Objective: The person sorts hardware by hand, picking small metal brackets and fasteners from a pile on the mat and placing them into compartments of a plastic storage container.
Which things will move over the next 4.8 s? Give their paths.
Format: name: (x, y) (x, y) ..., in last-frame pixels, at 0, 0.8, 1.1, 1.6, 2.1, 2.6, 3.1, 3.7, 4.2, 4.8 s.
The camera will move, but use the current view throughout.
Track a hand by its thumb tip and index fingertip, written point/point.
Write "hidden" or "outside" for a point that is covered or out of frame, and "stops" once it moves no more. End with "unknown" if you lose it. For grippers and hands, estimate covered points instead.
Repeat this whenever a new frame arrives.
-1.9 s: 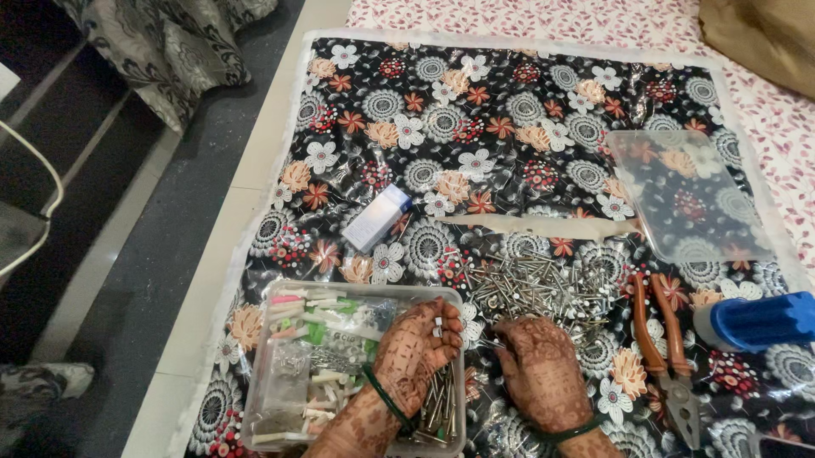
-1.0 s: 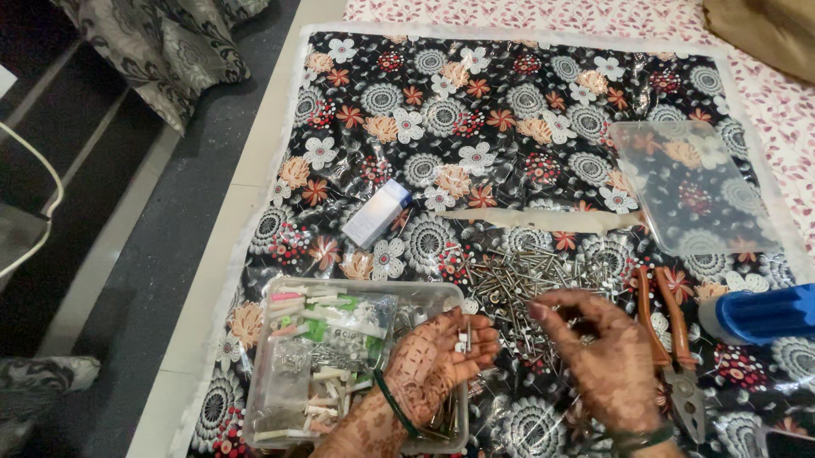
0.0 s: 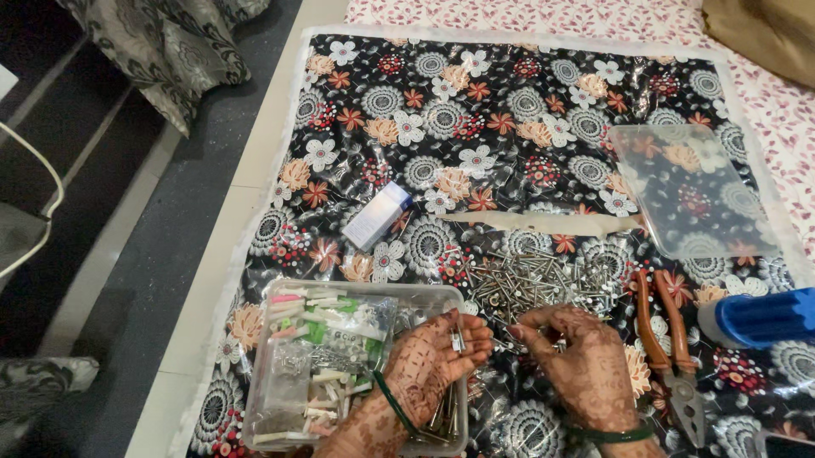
left hand: (450, 315)/(473, 325) (449, 315)/(472, 325) (447, 315)/(470, 325) (455, 317)/(478, 329) (450, 312)/(472, 326) (449, 318)/(474, 323) (428, 307)/(447, 308) (447, 316)/(478, 326) (440, 309)/(460, 321) (451, 317)/(473, 325)
right hand: (516, 330)/(530, 325) (516, 351)/(516, 337) (529, 336)/(530, 326) (527, 330)/(525, 317) (516, 341)/(516, 332) (513, 334)/(513, 313) (498, 354)/(503, 343) (512, 329)/(508, 312) (495, 352)/(499, 344) (495, 353)/(487, 333)

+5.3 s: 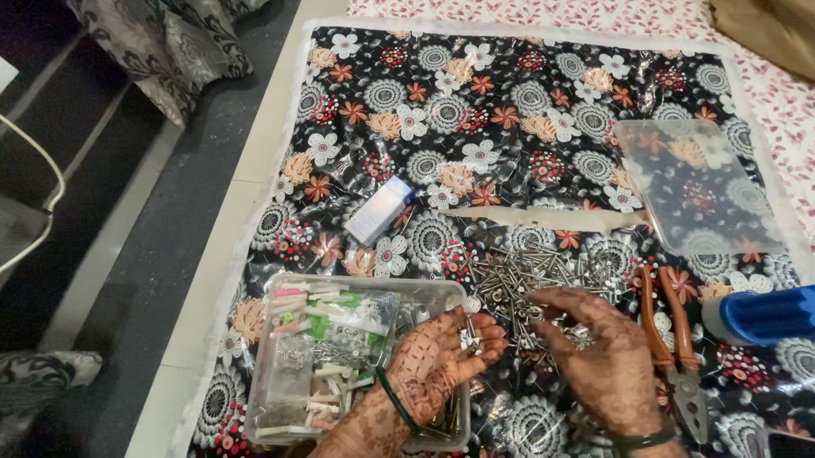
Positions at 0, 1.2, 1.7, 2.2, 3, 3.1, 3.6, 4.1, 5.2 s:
right hand: (533, 327)/(532, 297) (513, 360)/(519, 335) (529, 333)/(535, 329) (503, 350)/(504, 323) (519, 319)/(525, 309) (506, 337)/(523, 326) (542, 322)/(556, 326) (521, 321)/(532, 293) (542, 318)/(543, 300)

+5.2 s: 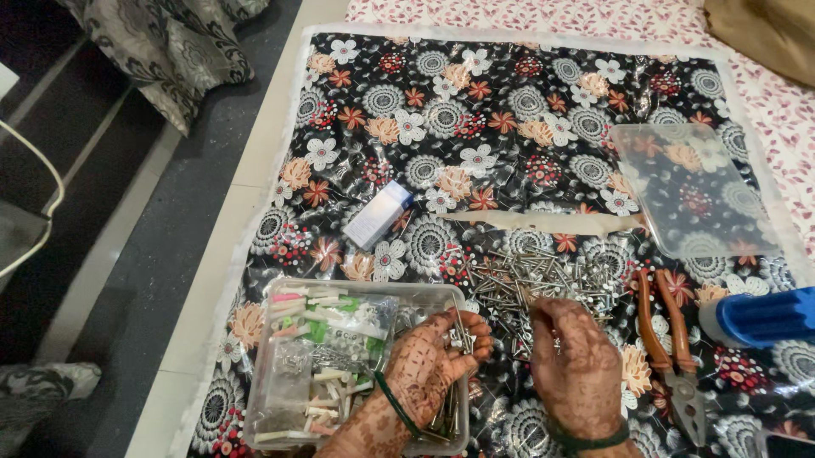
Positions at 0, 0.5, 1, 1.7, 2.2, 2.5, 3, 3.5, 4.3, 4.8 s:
handful of metal screws and fasteners: (461, 336) (459, 336) (458, 337) (462, 338) (460, 339) (461, 339) (457, 337) (458, 337) (454, 330) (436, 347)
left hand: (452, 311)/(471, 322) (449, 312)/(471, 322) (448, 315)/(470, 323) (449, 313)/(471, 321) (448, 310)/(468, 321) (450, 309)/(470, 323) (445, 308)/(463, 320) (448, 310)/(466, 321) (438, 302)/(456, 308) (445, 343)/(443, 342)
right hand: (538, 321)/(539, 303) (537, 321)/(537, 304) (530, 330)/(536, 324) (504, 334)/(506, 323) (526, 336)/(533, 326) (538, 320)/(547, 314) (490, 345)/(494, 339) (525, 333)/(528, 323) (493, 353)/(499, 328) (508, 332)/(508, 323)

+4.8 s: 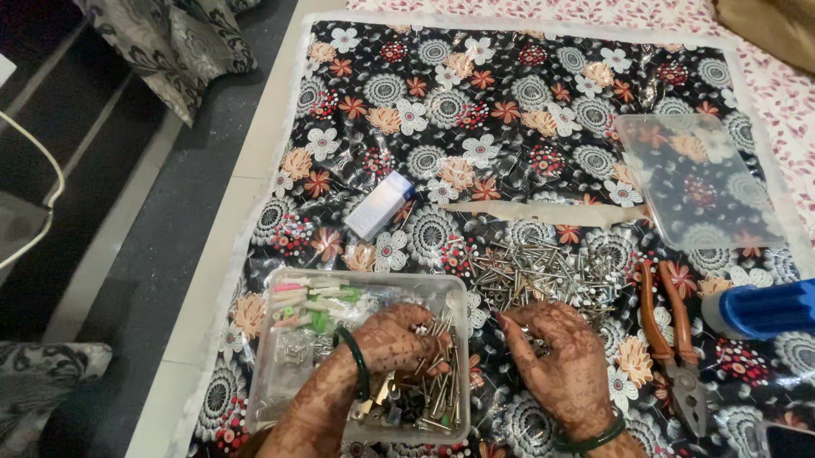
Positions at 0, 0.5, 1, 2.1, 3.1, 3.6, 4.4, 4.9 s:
left hand: (446, 334)/(444, 333) (451, 364)/(451, 364) (448, 352)/(454, 347) (442, 343)/(430, 336) (421, 336)/(437, 339) (423, 394)/(429, 380) (440, 345)/(439, 351) (425, 352)/(427, 362)
right hand: (509, 323)/(510, 314) (511, 321)/(513, 316) (512, 321)/(512, 315) (491, 338)/(489, 328) (496, 334)/(490, 331) (453, 382)/(468, 376) (466, 362)/(465, 346) (466, 356)/(471, 343)

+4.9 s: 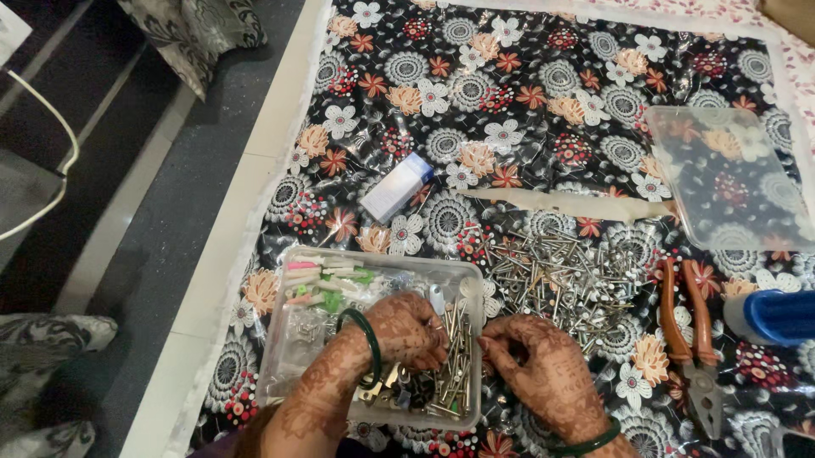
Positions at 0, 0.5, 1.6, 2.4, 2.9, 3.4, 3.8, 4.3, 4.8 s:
small metal washer and fasteners: hidden hidden hidden hidden hidden hidden (528, 343) (470, 324) (469, 319)
left hand: (439, 336)/(441, 347) (433, 379)/(437, 372) (435, 362)/(435, 365) (458, 327)/(460, 324) (468, 301)/(477, 300) (490, 306)/(500, 325) (473, 286)/(485, 304) (477, 303)/(498, 312) (471, 297)/(491, 306)
right hand: (483, 343)/(488, 331) (484, 341)/(488, 331) (484, 340)/(490, 330) (542, 352)/(554, 329) (553, 335)/(557, 330) (548, 323)/(553, 310) (530, 348)/(529, 330) (529, 326)/(536, 318) (535, 359)/(545, 348)

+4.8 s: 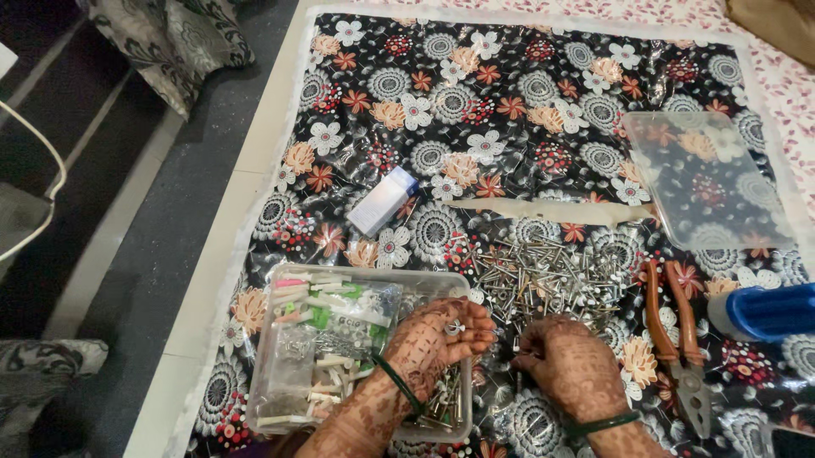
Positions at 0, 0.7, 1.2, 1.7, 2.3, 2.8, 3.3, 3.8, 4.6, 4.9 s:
pile of metal nails and screws: (548, 282) (548, 282) (548, 282) (543, 281) (509, 304) (516, 308) (540, 309) stops
left hand: (456, 305)/(475, 313) (471, 317)/(485, 321) (431, 333)/(432, 343) (435, 346)/(434, 347) (404, 334)/(407, 332) (414, 339)/(411, 333) (450, 324)/(446, 321) (511, 354)/(517, 354) (434, 346)/(418, 345) (388, 365)/(387, 356)
right hand: (520, 363)/(530, 352) (512, 343)/(511, 332) (546, 308)/(546, 300) (505, 357)/(509, 296) (503, 357)/(508, 297) (502, 416)/(492, 349) (578, 415)/(574, 360) (532, 371)/(541, 358) (535, 357)/(544, 340) (574, 354)/(583, 335)

